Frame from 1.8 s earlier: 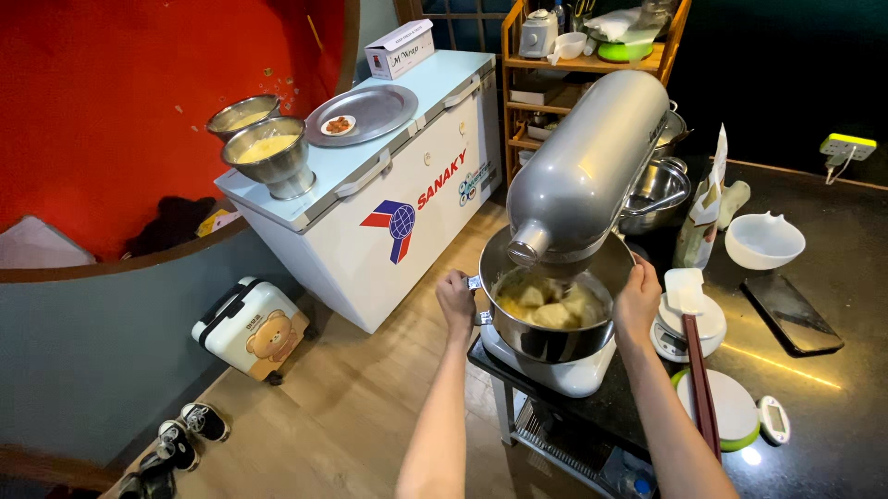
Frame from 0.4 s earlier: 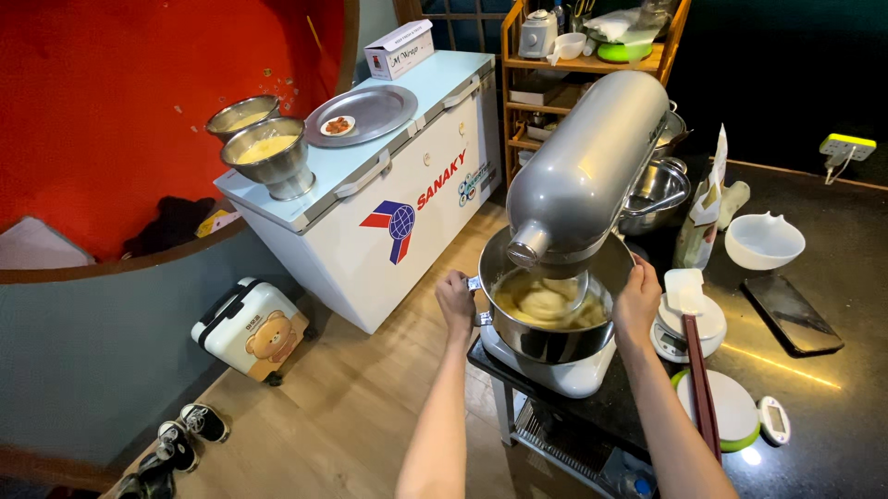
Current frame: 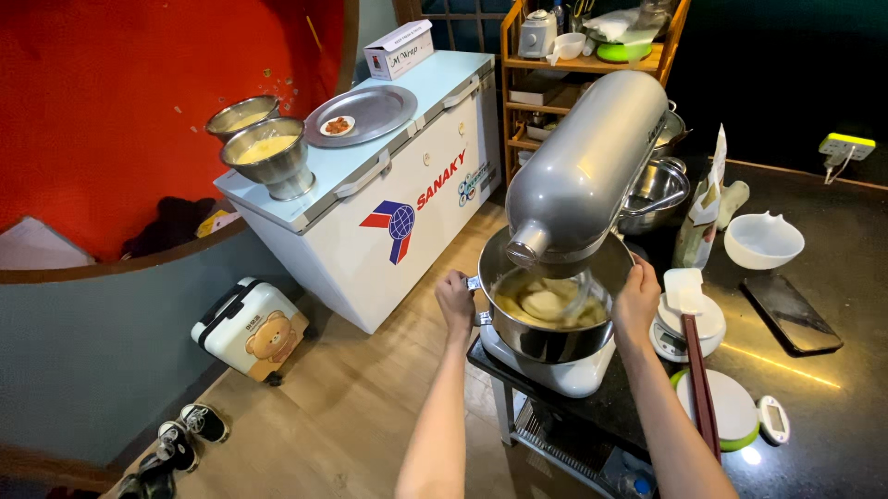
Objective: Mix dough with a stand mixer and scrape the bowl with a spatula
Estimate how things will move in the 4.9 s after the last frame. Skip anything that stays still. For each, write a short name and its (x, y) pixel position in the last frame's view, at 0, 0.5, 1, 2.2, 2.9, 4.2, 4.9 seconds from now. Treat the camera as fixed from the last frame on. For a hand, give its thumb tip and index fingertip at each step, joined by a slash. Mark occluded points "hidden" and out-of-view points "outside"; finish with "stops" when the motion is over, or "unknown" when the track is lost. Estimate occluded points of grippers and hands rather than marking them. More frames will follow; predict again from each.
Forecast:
right hand: (637, 265)/(629, 252) (638, 264)/(629, 252) (636, 266)/(629, 253) (617, 229)/(613, 250) (613, 242)/(625, 233) stops

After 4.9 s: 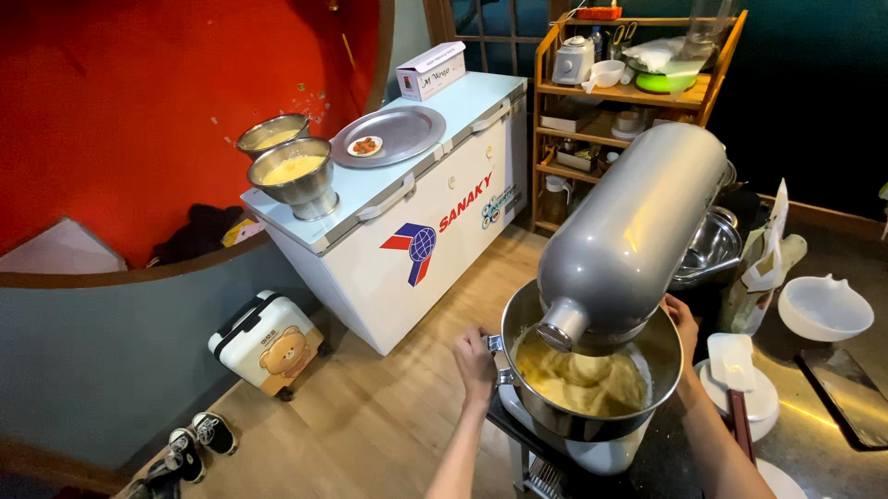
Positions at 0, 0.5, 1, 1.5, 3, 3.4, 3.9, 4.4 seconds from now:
white spatula with dark red handle: (738, 408) (738, 408) (738, 408) (738, 408) (744, 417) (852, 453) (766, 335) (708, 296)
silver stand mixer head: (633, 229) (633, 229) (633, 229) (633, 229) (643, 188) (666, 168) stops
left hand: (478, 328)/(493, 341) (486, 331)/(492, 340) (481, 330)/(492, 341) (477, 328)/(493, 341) (651, 165)/(649, 208) (689, 128)/(686, 167) (483, 296)/(500, 315) (496, 306)/(506, 328)
right hand: (658, 294)/(665, 293) (655, 293)/(663, 292) (658, 294)/(664, 294) (654, 295)/(661, 293) (738, 458)/(758, 452) outside/(880, 497) (692, 332)/(688, 310) (661, 291)/(668, 294)

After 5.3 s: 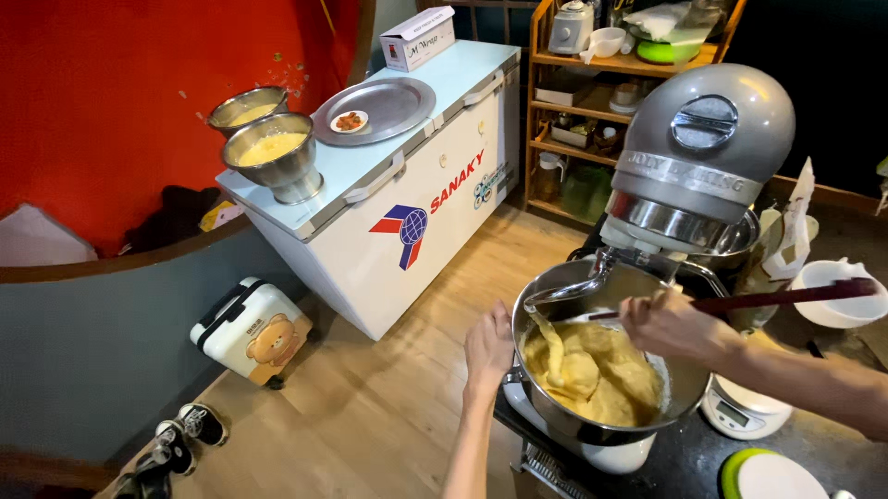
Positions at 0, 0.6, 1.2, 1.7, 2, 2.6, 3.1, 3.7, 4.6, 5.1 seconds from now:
white spatula with dark red handle: (715, 305) (734, 320) (722, 333) (756, 394) (722, 385) (766, 389) (776, 388) (738, 373) (761, 316) (729, 299)
left hand: (504, 302)/(515, 334) (502, 309)/(510, 330) (511, 313)/(521, 341) (504, 306)/(519, 334) (511, 311)/(521, 332) (511, 312)/(522, 333) (517, 315)/(521, 332) (523, 323)/(525, 337) (497, 313)/(502, 339) (490, 311)/(500, 338)
right hand: (650, 316)/(640, 311) (728, 314)/(705, 301) (662, 335)/(640, 327) (725, 370)/(710, 382) (663, 372)/(657, 354) (711, 363)/(700, 387) (691, 372)/(700, 385) (662, 352)/(665, 377) (720, 361)/(727, 374) (684, 347)/(675, 330)

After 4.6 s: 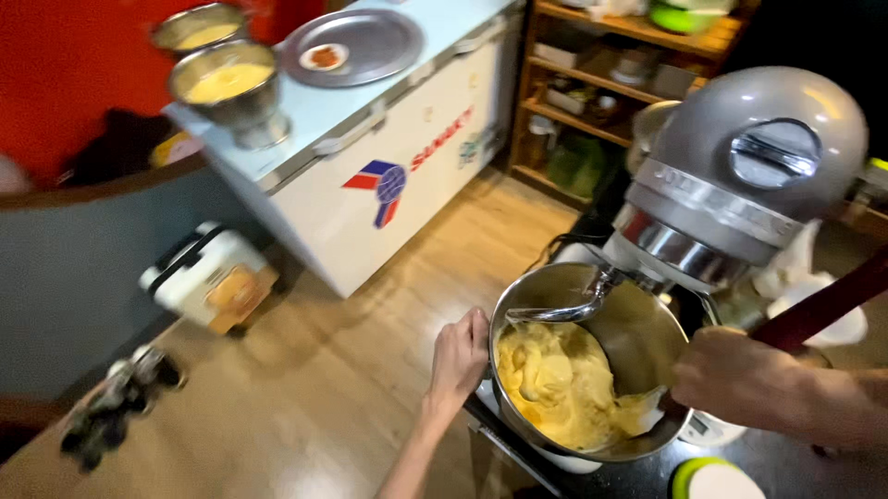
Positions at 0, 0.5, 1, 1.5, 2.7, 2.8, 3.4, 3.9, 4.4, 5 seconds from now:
white spatula with dark red handle: (756, 344) (725, 321) (659, 358) (659, 369) (657, 386) (676, 386) (670, 297) (653, 310) (650, 302) (688, 302)
right hand: (704, 383)/(710, 397) (670, 365)/(663, 345) (623, 382)/(628, 383) (632, 400)/(636, 393) (634, 379)/(637, 384) (685, 386)/(665, 389) (678, 289)/(642, 273) (605, 324)/(599, 327) (612, 300)/(608, 312) (673, 296)/(655, 298)

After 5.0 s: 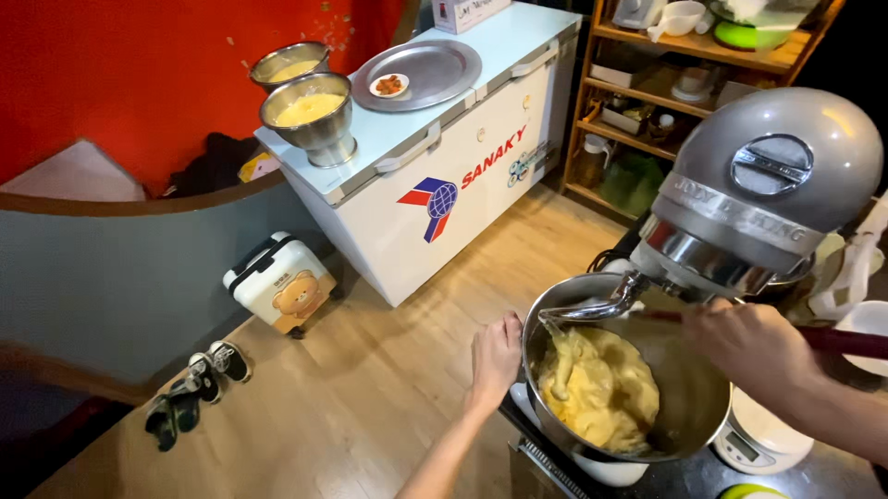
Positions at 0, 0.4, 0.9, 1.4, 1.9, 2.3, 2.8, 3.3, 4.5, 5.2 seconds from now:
white spatula with dark red handle: (735, 327) (717, 335) (778, 375) (765, 418) (787, 455) (746, 414) (746, 495) (723, 440) (741, 473) (568, 368)
left hand: (511, 319)/(518, 340) (520, 323)/(525, 346) (633, 330)/(598, 312) (614, 302)/(589, 294) (603, 295)/(585, 291) (607, 294)/(588, 293) (611, 298)/(584, 298) (616, 297)/(587, 299) (607, 289)/(581, 302) (621, 440)/(672, 416)
right hand: (719, 321)/(699, 322) (653, 341)/(660, 349) (690, 367)/(713, 362) (666, 380)/(670, 389) (807, 489)/(790, 472) (647, 362)/(662, 382) (711, 472)/(720, 488) (656, 390)/(641, 407) (734, 432)/(721, 438) (650, 422)/(638, 365)

